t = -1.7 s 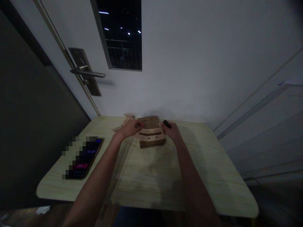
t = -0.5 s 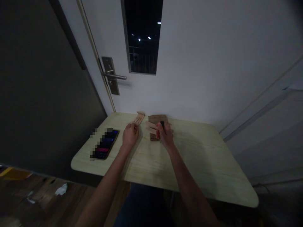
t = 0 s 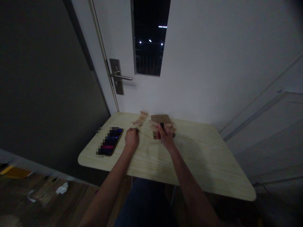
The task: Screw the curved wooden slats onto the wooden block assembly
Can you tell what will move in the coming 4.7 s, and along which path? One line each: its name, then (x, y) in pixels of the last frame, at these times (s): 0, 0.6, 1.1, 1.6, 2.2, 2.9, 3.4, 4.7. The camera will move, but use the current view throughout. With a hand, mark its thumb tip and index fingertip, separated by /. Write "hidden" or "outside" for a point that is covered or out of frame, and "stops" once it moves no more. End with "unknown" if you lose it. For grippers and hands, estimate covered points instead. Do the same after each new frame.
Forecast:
black-handled screwdriver: (162, 128) (181, 120) (178, 119) (181, 119) (182, 119) (173, 114) stops
left hand: (136, 132)/(137, 132) (157, 124)/(161, 123) (166, 123)/(168, 124) (167, 122)/(169, 124) (166, 123)/(168, 121) (165, 123)/(167, 118) (166, 123)/(167, 118) (153, 114)/(155, 119)
right hand: (158, 125)/(157, 130) (181, 114)/(177, 121) (180, 110)/(176, 117) (183, 111)/(178, 118) (184, 111)/(178, 117) (172, 113)/(171, 110) stops

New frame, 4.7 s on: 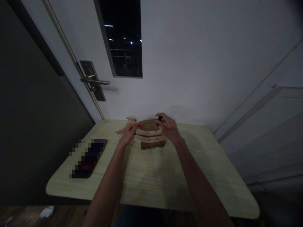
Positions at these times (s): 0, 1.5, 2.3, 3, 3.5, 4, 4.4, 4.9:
right hand: (157, 121)/(155, 117) (161, 124)/(161, 114) (157, 123)/(156, 114) stops

